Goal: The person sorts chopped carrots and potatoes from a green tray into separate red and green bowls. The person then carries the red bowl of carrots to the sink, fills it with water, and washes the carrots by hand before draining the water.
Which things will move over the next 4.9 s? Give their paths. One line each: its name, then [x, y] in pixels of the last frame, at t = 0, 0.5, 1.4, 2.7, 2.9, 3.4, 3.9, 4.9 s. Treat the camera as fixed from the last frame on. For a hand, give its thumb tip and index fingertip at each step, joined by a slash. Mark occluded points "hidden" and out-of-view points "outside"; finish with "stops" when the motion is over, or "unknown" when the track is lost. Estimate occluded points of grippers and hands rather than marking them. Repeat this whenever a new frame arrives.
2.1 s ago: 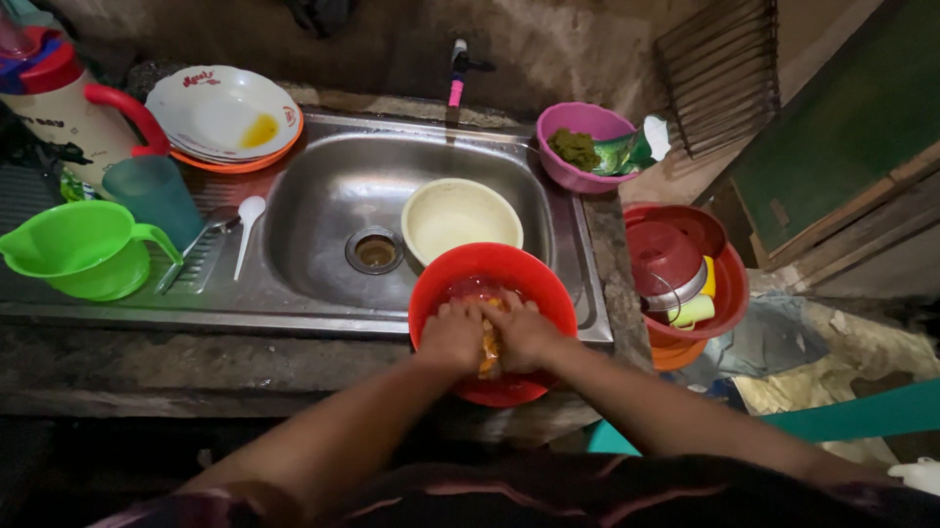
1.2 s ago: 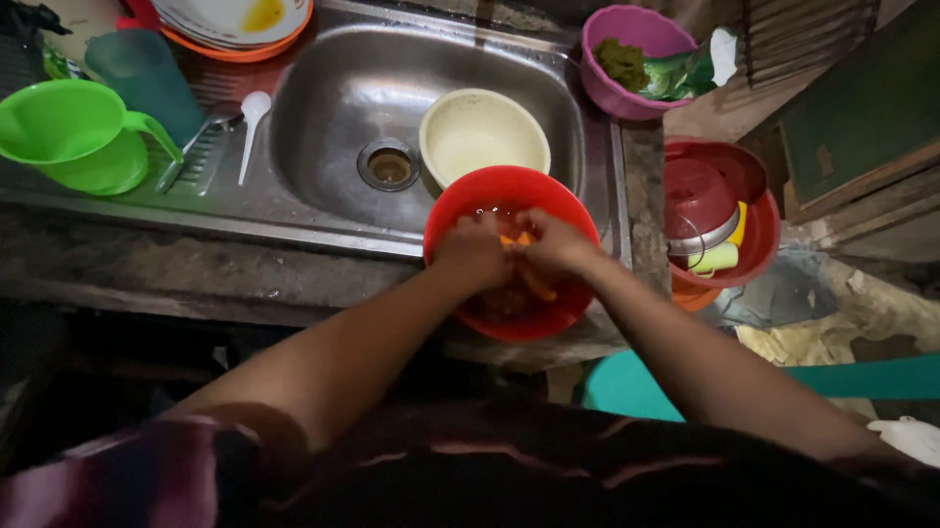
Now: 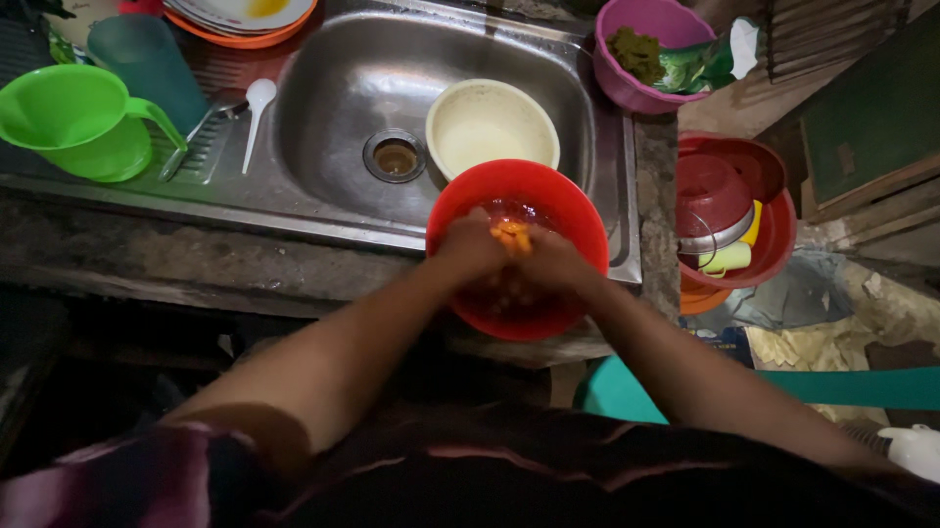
red plastic bowl: [517, 248] [517, 248] [517, 248] [517, 248] [517, 248] [517, 248] [517, 248] [527, 277]
chopped carrot pieces: [511, 238] [511, 233] [525, 245] [535, 224] [532, 208] [535, 222] [547, 201] [521, 276]
left hand: [512, 254]/[488, 223] [502, 265]/[496, 226] [527, 279]/[497, 219] [519, 270]/[517, 208] [535, 240]/[519, 202] [529, 260]/[524, 203] [534, 254]/[526, 199] [478, 283]/[488, 254]
right hand: [511, 255]/[508, 245] [502, 257]/[511, 213] [529, 277]/[543, 231] [536, 267]/[535, 191] [519, 253]/[539, 193] [539, 282]/[537, 200] [548, 230]/[554, 181] [593, 240]/[605, 234]

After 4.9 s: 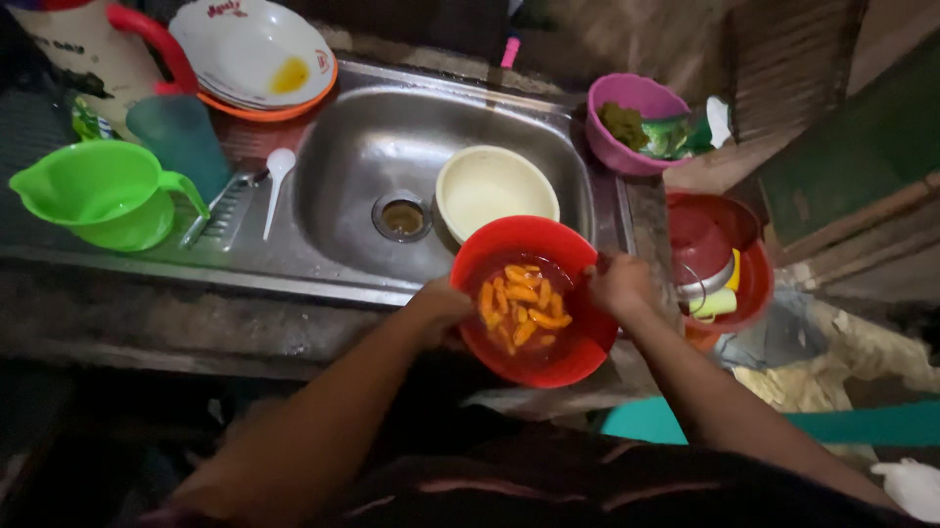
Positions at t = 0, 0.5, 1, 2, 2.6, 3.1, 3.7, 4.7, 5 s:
red plastic bowl: [533, 301] [415, 275] [258, 218] [204, 118] [224, 98] [234, 87] [226, 76] [202, 27] outside
chopped carrot pieces: [521, 307] [449, 263] [334, 237] [254, 179] [259, 164] [266, 154] [263, 144] [245, 86] hidden
left hand: [481, 315]/[489, 288] [400, 289]/[408, 244] [295, 259]/[310, 224] [226, 184]/[211, 163] [233, 169]/[219, 147] [242, 153]/[214, 132] [239, 135]/[211, 99] [236, 68]/[180, 34] [240, 31]/outside
right hand: [587, 269]/[598, 263] [505, 213]/[514, 179] [342, 239]/[341, 189] [260, 207]/[259, 153] [262, 189]/[270, 133] [277, 188]/[282, 130] [264, 172]/[273, 121] [241, 136]/[250, 68] [224, 90]/[245, 15]

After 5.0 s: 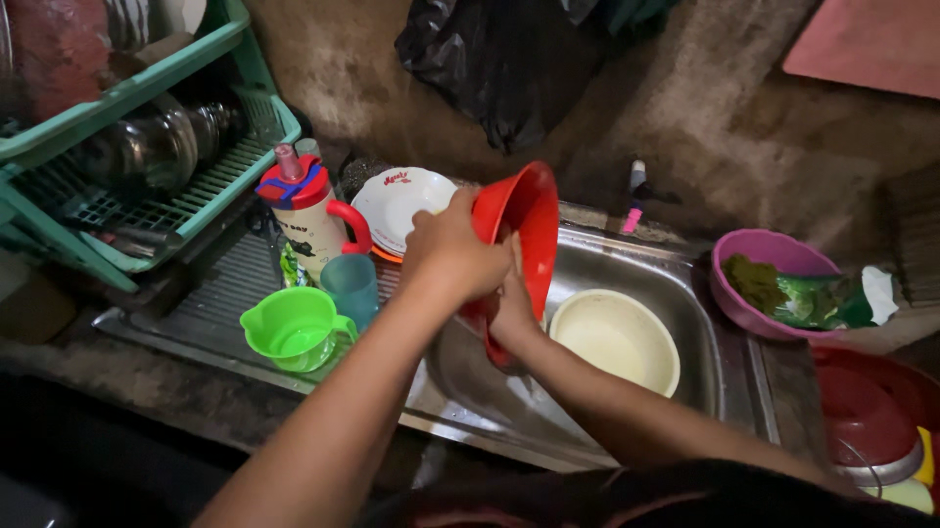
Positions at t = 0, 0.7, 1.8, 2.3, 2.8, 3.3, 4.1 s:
red plastic bowl: [513, 257] [545, 257] [572, 296] [578, 293] [577, 287] [565, 283] [566, 280]
black tap handle: [661, 197] [661, 197] [661, 197] [602, 221] stops
left hand: [504, 244]/[476, 188] [535, 258]/[501, 178] [527, 315]/[539, 305] [537, 313]/[546, 301] [539, 305]/[546, 296] [529, 303]/[537, 292] [537, 289]/[543, 287]
right hand: [465, 272]/[501, 214] [480, 278]/[525, 213] [611, 243]/[633, 199] [603, 248]/[614, 248] [591, 253]/[593, 246] [602, 265]/[593, 247] [595, 279]/[593, 279]

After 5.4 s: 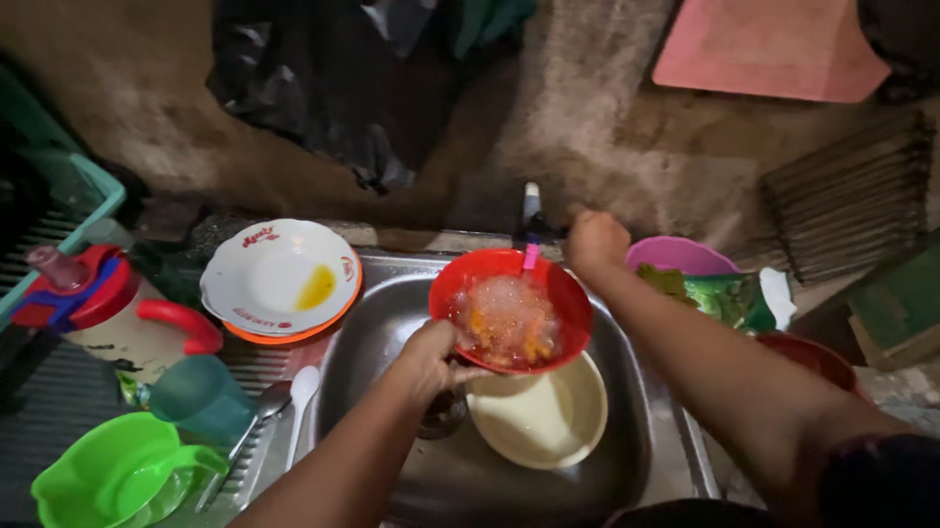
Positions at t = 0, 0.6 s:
right hand: [580, 235]/[574, 225] [558, 253]/[566, 248]

